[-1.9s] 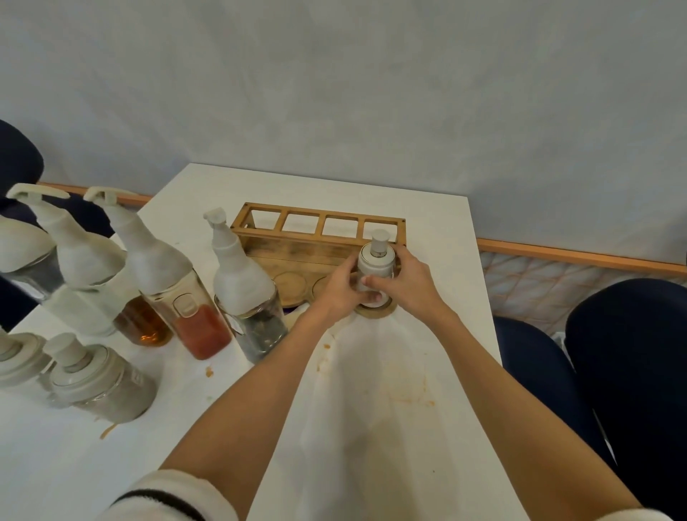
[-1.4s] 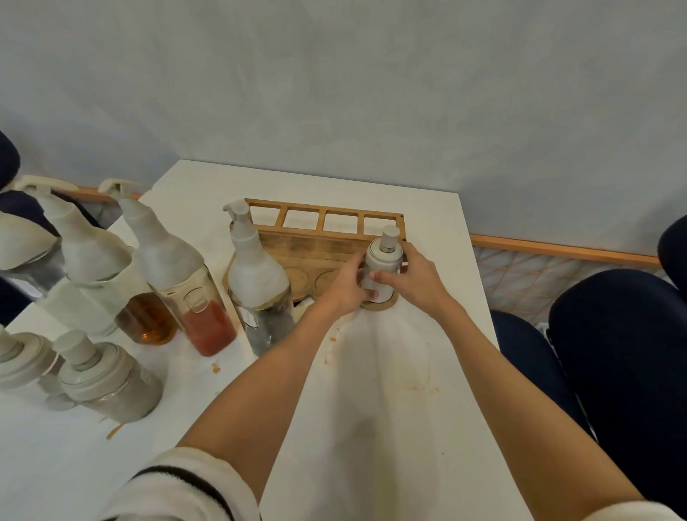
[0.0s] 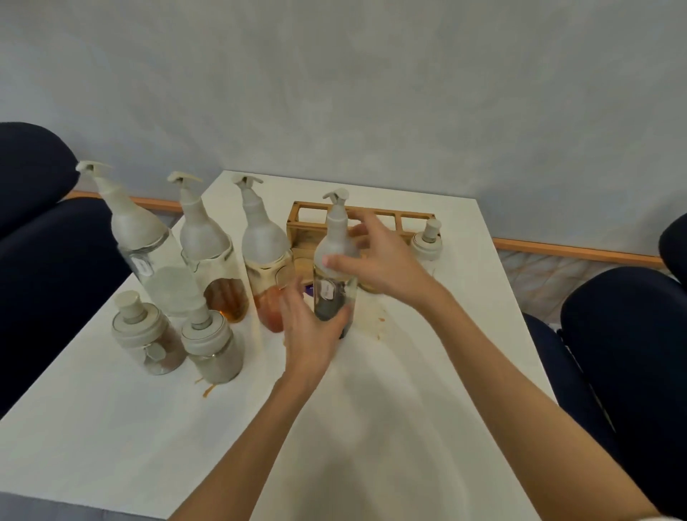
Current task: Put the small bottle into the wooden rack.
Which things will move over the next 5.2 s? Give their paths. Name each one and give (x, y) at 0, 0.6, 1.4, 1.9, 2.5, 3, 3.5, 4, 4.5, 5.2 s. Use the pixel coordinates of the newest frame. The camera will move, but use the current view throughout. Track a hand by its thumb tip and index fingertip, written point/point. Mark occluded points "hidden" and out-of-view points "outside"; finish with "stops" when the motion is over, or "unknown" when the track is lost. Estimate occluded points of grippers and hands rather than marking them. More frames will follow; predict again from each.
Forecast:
tall bottle of dark sauce: (335, 271) (347, 278) (348, 279) (347, 279) (347, 278) (348, 278) (353, 278) (357, 277) (358, 283) (428, 141)
left hand: (352, 301)/(309, 274) (357, 307)/(342, 269) (358, 309)/(340, 271) (360, 309)/(340, 269) (359, 309)/(341, 271) (363, 305)/(342, 278) (372, 312)/(347, 278) (383, 304)/(345, 270) (372, 328)/(352, 278) (414, 203)/(401, 164)
right hand: (321, 258)/(343, 215) (342, 280)/(332, 239) (340, 282)/(339, 242) (330, 267)/(342, 240) (336, 277)/(338, 238) (330, 272)/(347, 241) (321, 278)/(339, 245) (329, 261)/(342, 249) (329, 295)/(367, 254) (405, 153)/(427, 104)

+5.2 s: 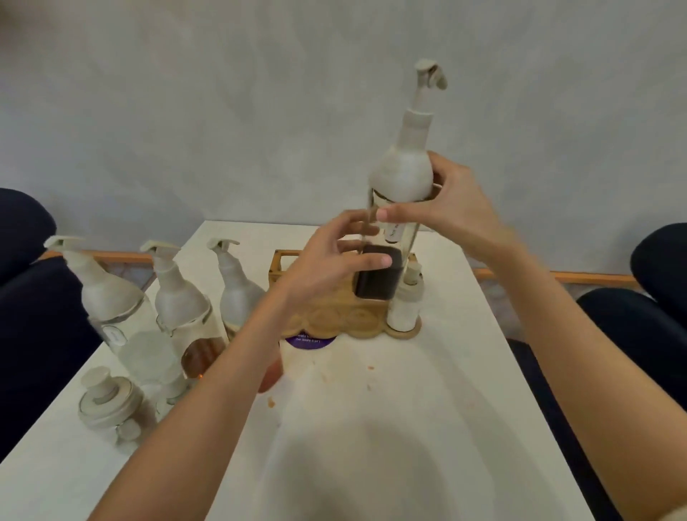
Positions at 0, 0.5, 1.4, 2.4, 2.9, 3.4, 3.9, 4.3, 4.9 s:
tall bottle of dark sauce: (397, 199) (415, 177) (411, 212) (403, 235) stops
small jar of grey pepper: (172, 395) (172, 395) (172, 395) (172, 395) (172, 395) (172, 395) (177, 417) (193, 404) (286, 425)
left hand: (389, 256)/(375, 218) (416, 215)/(397, 188) (406, 245)/(398, 219) (383, 260)/(384, 229) (394, 213)/(390, 185) (276, 348)/(281, 323) (191, 419)/(152, 380) (218, 428)/(187, 402) (303, 470)/(289, 416)
right hand: (375, 213)/(392, 165) (402, 188)/(419, 165) (406, 218)/(418, 199) (415, 243)/(423, 217) (414, 211)/(412, 196) (298, 322)/(290, 308) (235, 410)/(225, 384) (212, 433)/(202, 382) (260, 452)/(267, 405)

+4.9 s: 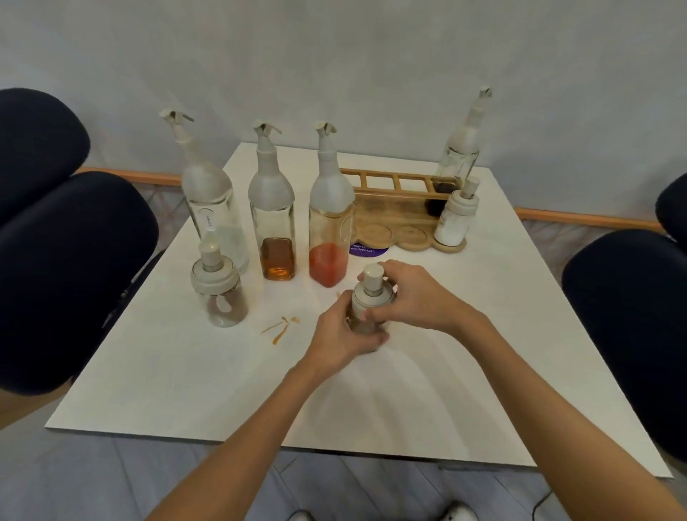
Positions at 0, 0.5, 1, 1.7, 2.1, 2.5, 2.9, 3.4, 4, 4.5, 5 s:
small jar of grey pepper: (371, 301) (383, 314) (381, 316) (381, 321) (382, 318) (381, 319) (382, 318) (385, 317) (385, 315) (383, 311) (425, 277)
left hand: (388, 335)/(372, 295) (396, 345)/(384, 302) (393, 344)/(381, 301) (396, 346)/(383, 303) (394, 346)/(384, 307) (395, 346)/(383, 301) (395, 345)/(384, 301) (394, 351)/(389, 302) (395, 346)/(384, 300) (398, 339)/(379, 298) (434, 314)/(413, 270)
right hand: (360, 312)/(360, 280) (370, 317)/(375, 283) (377, 303)/(385, 287) (403, 325)/(370, 307) (367, 319)/(373, 290) (384, 323)/(367, 293) (387, 326)/(359, 288) (381, 345)/(362, 288) (365, 323)/(377, 293) (362, 319)/(378, 292) (409, 276)/(428, 257)

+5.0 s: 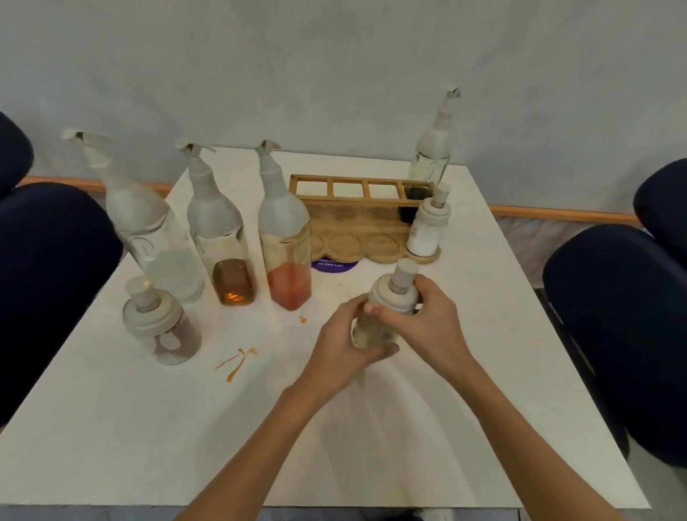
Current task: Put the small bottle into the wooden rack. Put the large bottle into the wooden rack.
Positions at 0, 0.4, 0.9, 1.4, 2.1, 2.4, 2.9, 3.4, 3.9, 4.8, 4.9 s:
small jar of grey pepper: (389, 304) (404, 222) (394, 215) stops
tall bottle of red sauce: (284, 233) (284, 233) (284, 233) (284, 233) (284, 233) (284, 233) (284, 233) (313, 253) (356, 282) stops
left hand: (399, 345)/(377, 294) (415, 249)/(395, 212) (406, 240)/(388, 211) (403, 242)/(387, 211) (385, 213)/(390, 196) (343, 187)/(346, 159) (301, 271)/(254, 236) (336, 287)/(298, 246) (372, 318)/(350, 273) (379, 319)/(345, 266) (379, 318)/(343, 266)
right hand: (368, 307)/(390, 283) (410, 215)/(418, 188) (404, 202)/(394, 178) (403, 211)/(394, 181) (412, 163)/(402, 146) (368, 180)/(357, 164) (267, 250)/(285, 200) (300, 264)/(314, 219) (339, 297)/(357, 247) (343, 251)/(356, 235) (342, 269)/(354, 235)

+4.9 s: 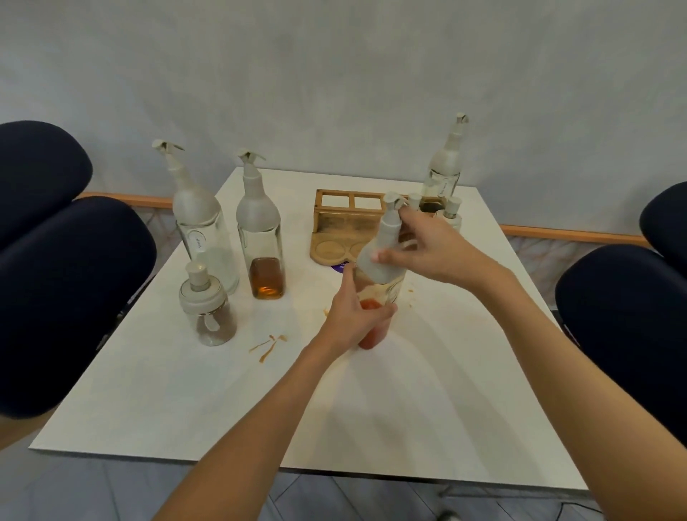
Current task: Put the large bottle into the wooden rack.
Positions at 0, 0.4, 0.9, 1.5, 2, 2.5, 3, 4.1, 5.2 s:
tall bottle of red sauce: (379, 277) (380, 275) (380, 276) (379, 275) (376, 273) (376, 272) (376, 276) (401, 242) (412, 143)
left hand: (398, 306)/(366, 261) (397, 305)/(364, 261) (399, 308)/(364, 260) (401, 311)/(374, 259) (392, 305)/(370, 270) (395, 305)/(370, 271) (394, 313)/(374, 282) (394, 283)/(381, 251) (418, 175)/(404, 156)
right hand: (369, 253)/(378, 228) (363, 278)/(377, 232) (367, 275)/(382, 232) (378, 288)/(377, 234) (352, 273)/(370, 242) (346, 265)/(376, 234) (351, 277)/(361, 252) (381, 252)/(401, 215) (412, 139)/(423, 108)

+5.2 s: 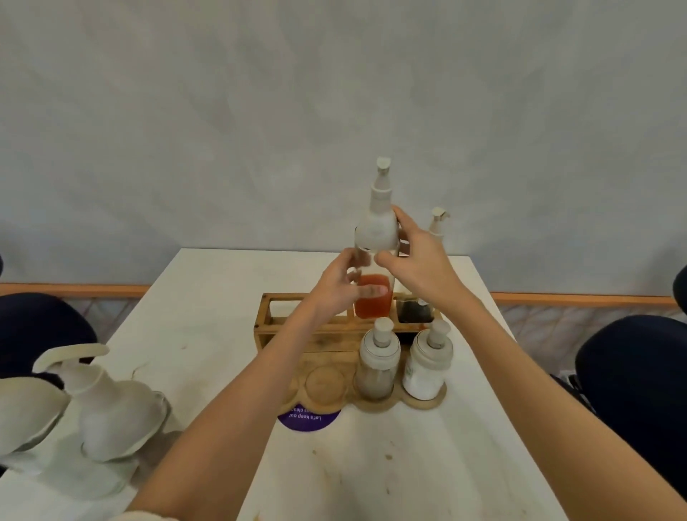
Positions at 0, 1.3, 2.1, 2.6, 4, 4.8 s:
tall bottle of red sauce: (376, 247) (370, 283) stops
left hand: (387, 286)/(370, 256) (337, 275)/(331, 238) outside outside outside outside
right hand: (372, 250)/(386, 204) (388, 284)/(376, 271) outside outside outside outside

